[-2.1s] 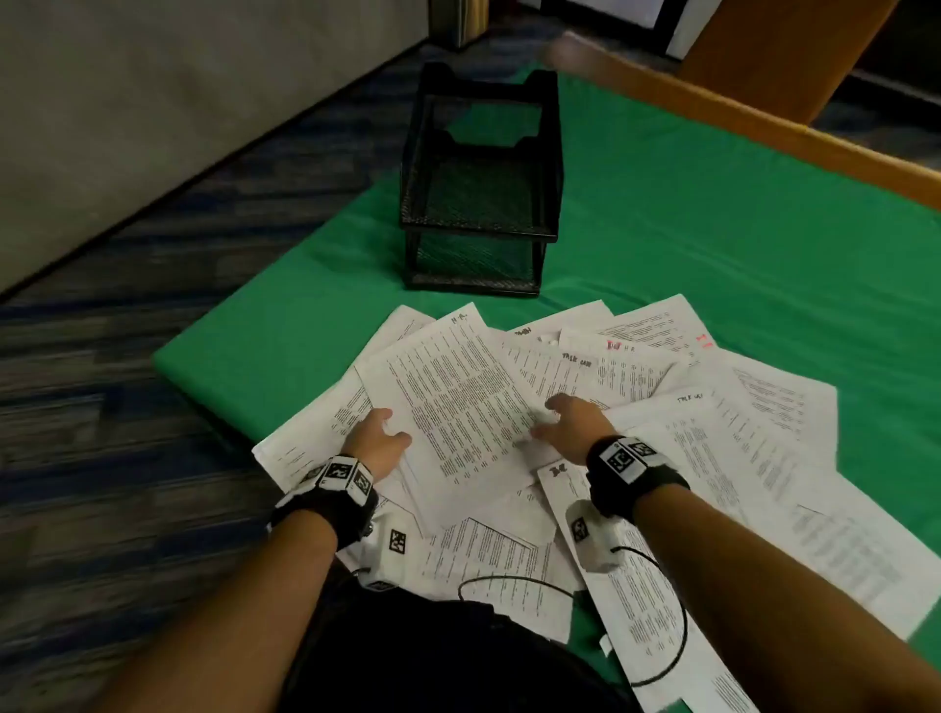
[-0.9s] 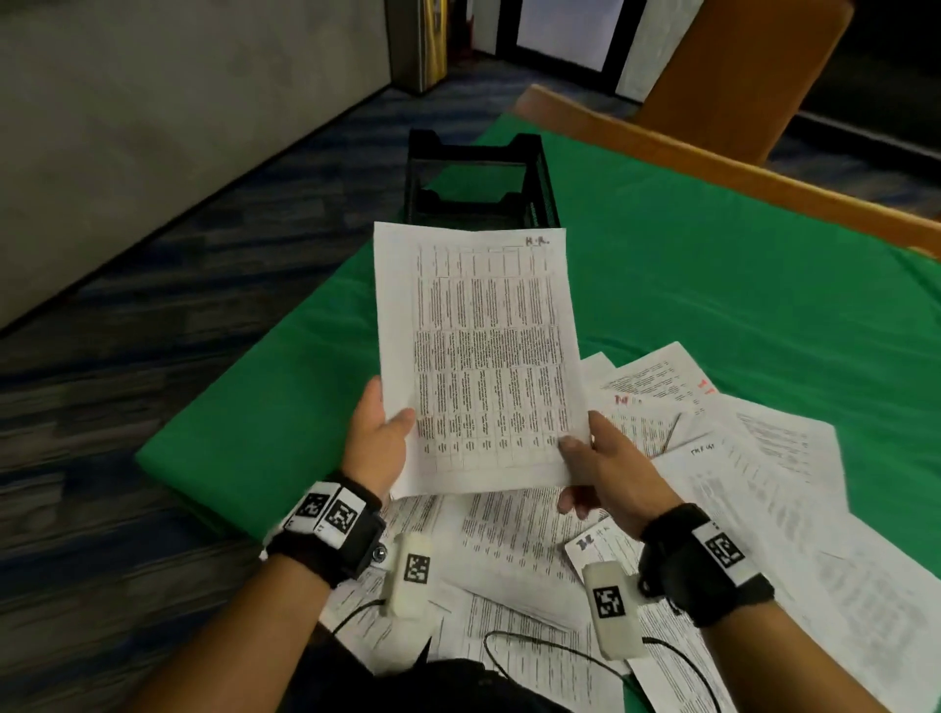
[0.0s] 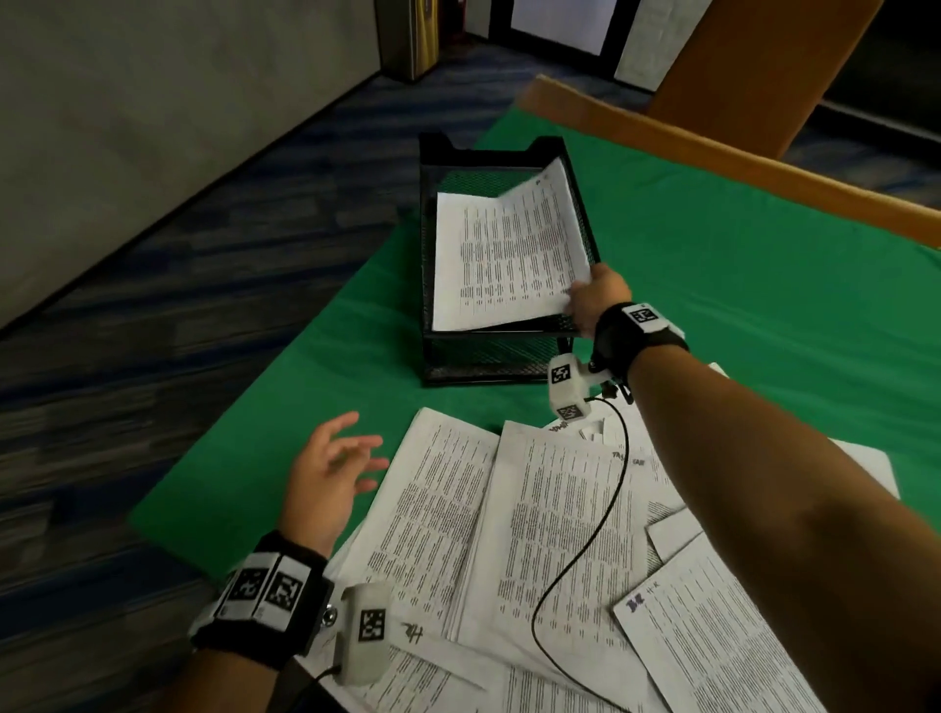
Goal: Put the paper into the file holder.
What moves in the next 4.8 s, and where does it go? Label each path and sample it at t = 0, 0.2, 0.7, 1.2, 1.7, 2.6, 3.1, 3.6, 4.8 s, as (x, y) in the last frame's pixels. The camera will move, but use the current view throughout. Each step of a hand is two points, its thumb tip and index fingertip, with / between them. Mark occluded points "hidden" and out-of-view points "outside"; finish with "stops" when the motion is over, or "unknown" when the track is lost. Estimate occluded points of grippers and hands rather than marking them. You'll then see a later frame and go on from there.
printed sheet marked Task List: (559, 544) (559, 544) (559, 544) (564, 529) (533, 460) (526, 209) (499, 258) stops
printed sheets with HR at the bottom: (422, 522) (422, 522) (422, 522) (422, 522) (422, 522) (422, 522) (422, 522) (455, 507) (378, 500)
left hand: (364, 445)/(360, 414) (370, 451)/(368, 422) (463, 512)/(463, 485) (509, 527)/(521, 498) (469, 516)/(465, 476) (401, 389)/(389, 357) (392, 405)/(385, 376) (399, 473)/(394, 445) (293, 535)/(296, 514)
right hand: (572, 287)/(576, 279) (566, 292)/(576, 287) (595, 501)/(613, 498) (627, 555)/(653, 522) (635, 532)/(622, 522) (588, 265)/(584, 262) (575, 285)/(578, 280) (536, 419)/(555, 416) (517, 476)/(523, 484)

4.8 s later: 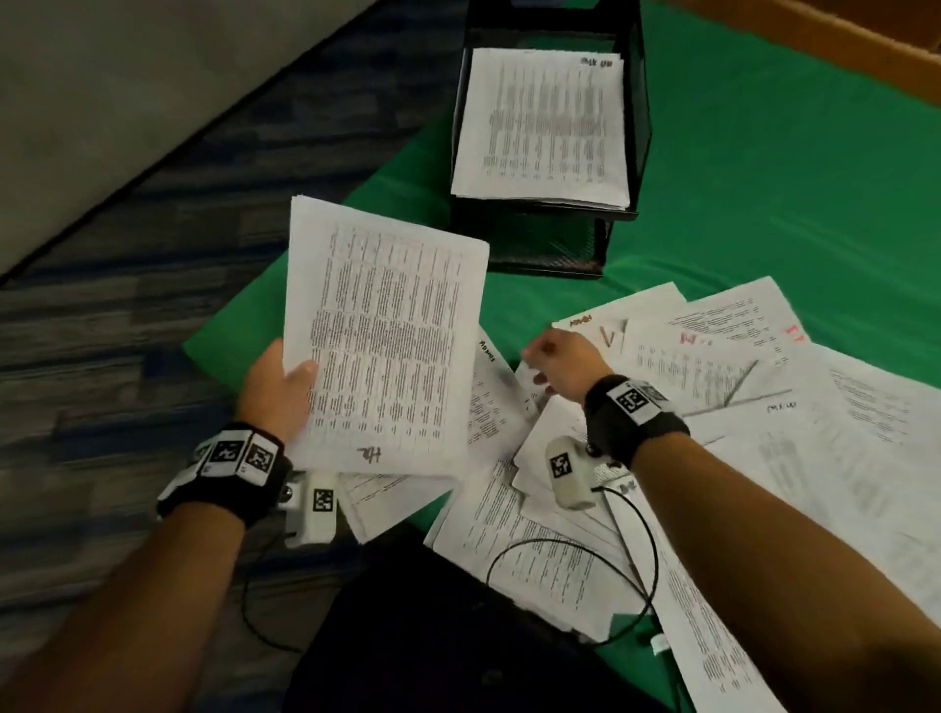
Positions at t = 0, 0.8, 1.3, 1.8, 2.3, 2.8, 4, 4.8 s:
printed sheets with HR at the bottom: (382, 338) (377, 330) (421, 332) (507, 305) (529, 192) (563, 42) (538, 100) (538, 107)
left hand: (308, 361)/(313, 347) (304, 320)/(320, 321) (343, 278)/(353, 287) (418, 312)/(427, 292) (452, 243)/(464, 190) (466, 152)/(463, 107) (452, 180)/(456, 143) (492, 175)/(515, 172)
right hand: (523, 349)/(529, 359) (532, 340)/(518, 334) (547, 261)/(523, 260) (583, 366)/(582, 329) (612, 296)/(610, 273) (623, 120)/(626, 101) (623, 129)/(617, 110) (551, 177)/(584, 141)

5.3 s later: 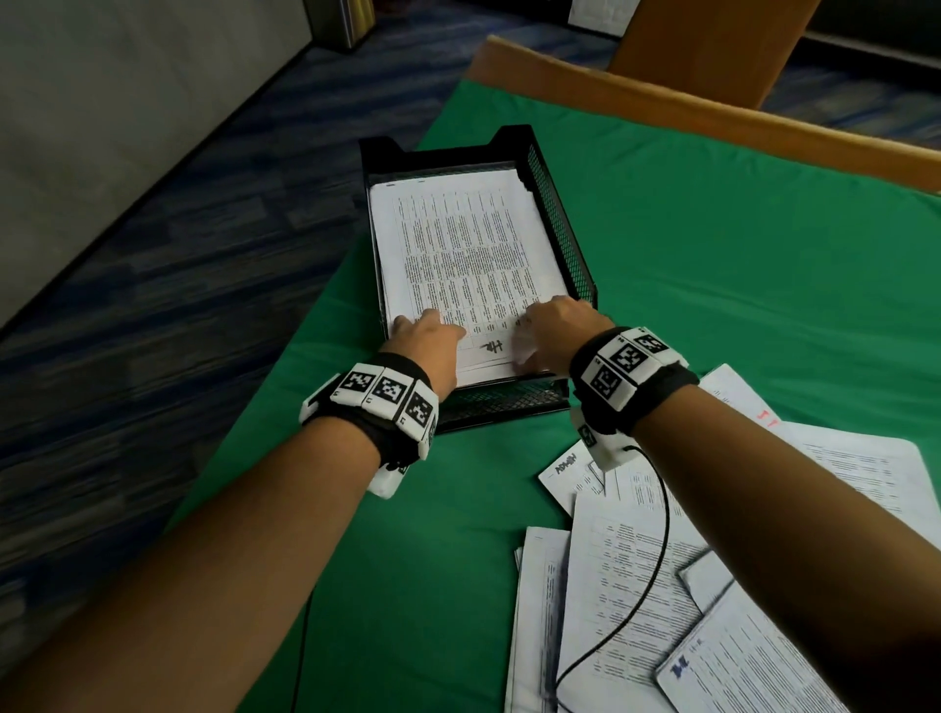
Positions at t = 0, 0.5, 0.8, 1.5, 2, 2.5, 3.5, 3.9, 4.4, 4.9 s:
printed sheets with blue scribble and H-R: (743, 659) (743, 659) (743, 659) (717, 647) (646, 535) (603, 514) (653, 539) (627, 555) (512, 425) (465, 264)
left hand: (434, 362)/(460, 335) (469, 360)/(476, 319) (554, 474)/(564, 441) (703, 684)/(707, 665) (635, 598)/(629, 559) (593, 640)/(587, 593) (619, 647)/(639, 619) (584, 652)/(581, 614) (445, 512)/(435, 464) (379, 466)/(378, 424)
right hand: (528, 358)/(535, 339) (526, 360)/(541, 318) (634, 497)/(639, 459) (794, 693)/(786, 647) (856, 649)/(832, 635) (837, 620)/(852, 583) (934, 651)/(919, 631) (825, 668)/(791, 628) (667, 516)/(648, 503) (544, 292)/(543, 288)

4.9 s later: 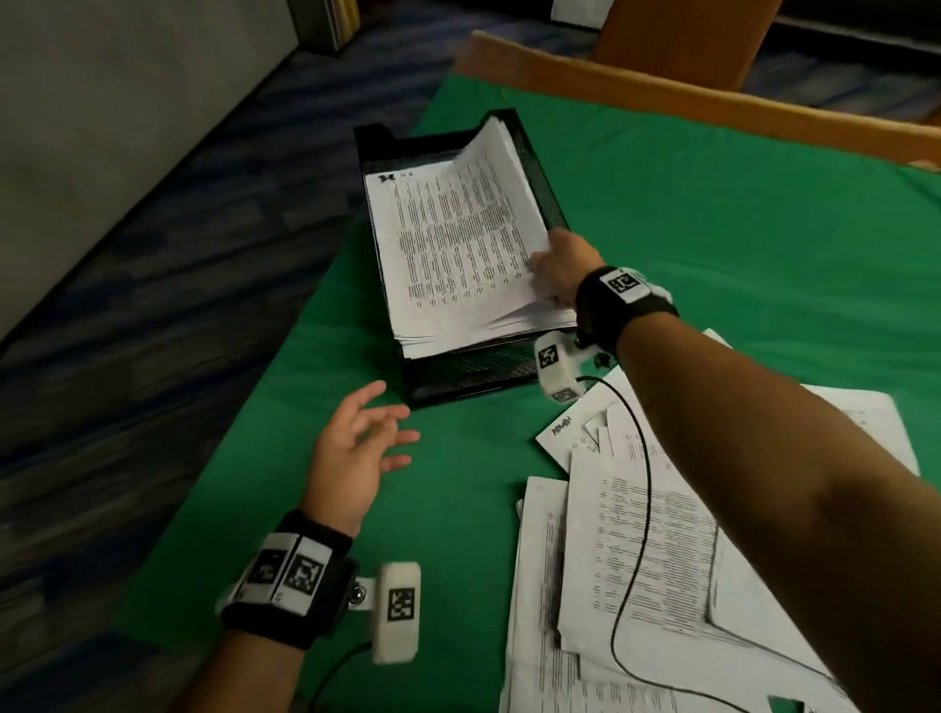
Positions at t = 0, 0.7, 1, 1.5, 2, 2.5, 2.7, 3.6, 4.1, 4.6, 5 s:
printed sheets with blue scribble and H-R: (459, 240) (482, 264) (515, 276) stops
stapled printed sheets marked H.R.: (640, 559) (640, 559) (640, 559) (684, 565) (692, 581) (669, 473) (639, 489) (772, 514) (717, 559) (717, 560) (697, 542)
left hand: (388, 418)/(385, 382) (471, 453)/(473, 420) (551, 528)/(547, 499) (583, 573)/(591, 574) (619, 535)/(640, 526) (600, 576)/(550, 523) (566, 571)/(547, 528) (706, 532)/(724, 426) (656, 504)/(648, 460) (659, 502)/(645, 477) (638, 488)/(627, 460)
right hand: (535, 260)/(533, 257) (559, 299)/(582, 268) (684, 525)/(694, 507) (744, 600)/(745, 560) (726, 504)/(709, 481) (736, 463)/(720, 441) (720, 499)/(734, 477) (854, 493)/(838, 498) (856, 443)/(846, 412) (844, 575)/(921, 553) (867, 511)/(862, 503)

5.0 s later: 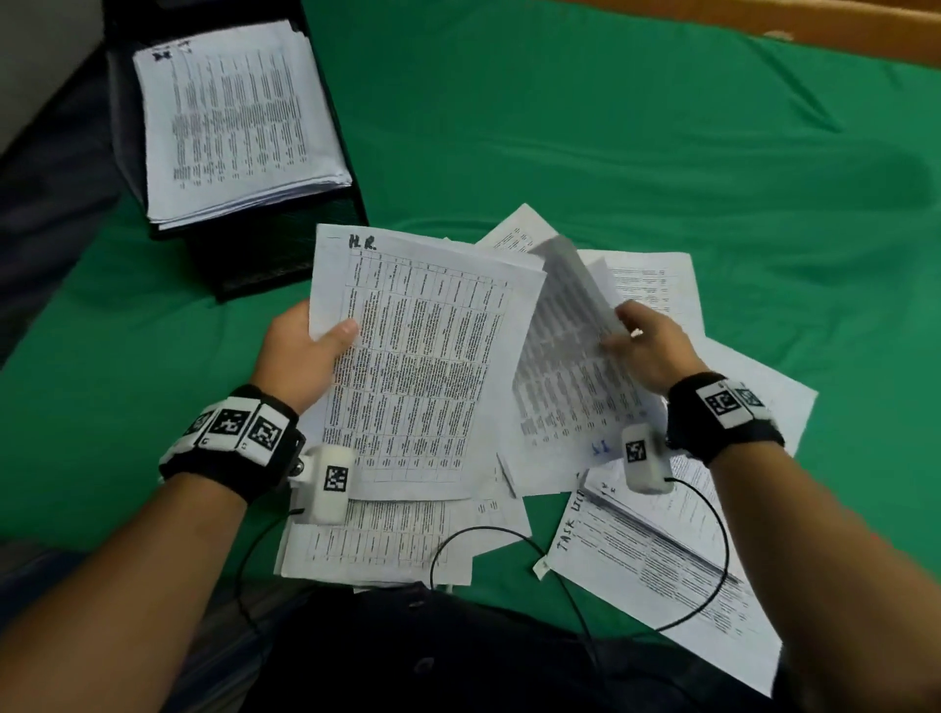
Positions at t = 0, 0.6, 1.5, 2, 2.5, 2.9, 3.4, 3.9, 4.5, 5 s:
stapled printed sheets marked H.R.: (416, 368) (399, 377) (423, 288) (413, 258) (357, 227) (211, 191) (191, 89) (206, 113) (230, 120) (230, 120)
printed sheets with red scribble and H-R: (500, 386) (500, 386) (500, 386) (500, 386) (500, 386) (500, 386) (500, 386) (500, 386) (500, 386) (491, 368)
left hand: (352, 319)/(353, 299) (336, 332)/(335, 310) (372, 251)/(368, 215) (287, 230)/(277, 187) (260, 316)/(250, 260) (133, 260)/(126, 224) (135, 212)/(116, 168) (163, 259)/(160, 225) (396, 396)/(406, 380) (442, 408)/(438, 392)
right hand: (607, 340)/(605, 334) (596, 416)/(619, 410) (427, 141)/(415, 149) (604, 246)/(536, 213) (458, 261)/(458, 232) (330, 259)/(327, 252) (309, 129)/(312, 126) (292, 144)/(330, 123) (514, 423)/(537, 398) (543, 426)/(560, 403)

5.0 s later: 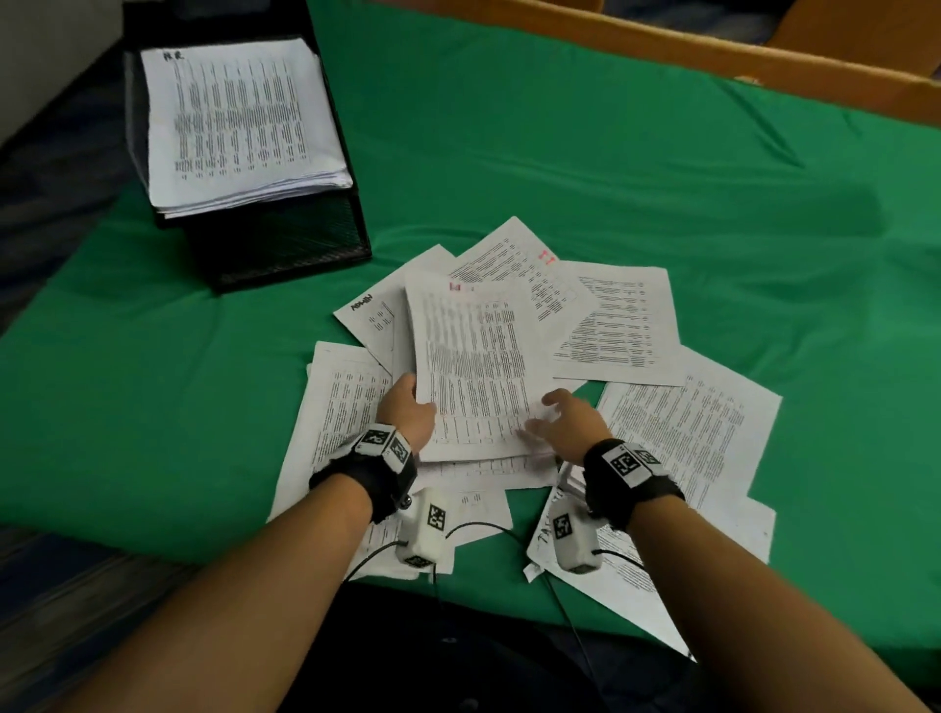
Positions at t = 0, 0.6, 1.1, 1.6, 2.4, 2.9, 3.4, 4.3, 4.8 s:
printed sheets with red scribble and H-R: (478, 368) (421, 294) (328, 350) (298, 349) (314, 355) (317, 356) (367, 324) (272, 237) (257, 116)
left hand: (430, 402)/(426, 387) (318, 337)/(321, 312) (256, 354)/(257, 330) (223, 360)/(219, 330) (239, 364)/(238, 336) (244, 364)/(242, 335) (284, 347)/(290, 318) (164, 258)/(166, 238) (91, 261)/(92, 239)
right hand: (526, 422)/(543, 402) (484, 338)/(482, 326) (494, 376)/(534, 367) (496, 418)/(558, 388) (532, 387)/(534, 383) (508, 388)/(509, 381) (458, 324)/(440, 310) (357, 288)/(350, 276) (310, 138)/(317, 132)

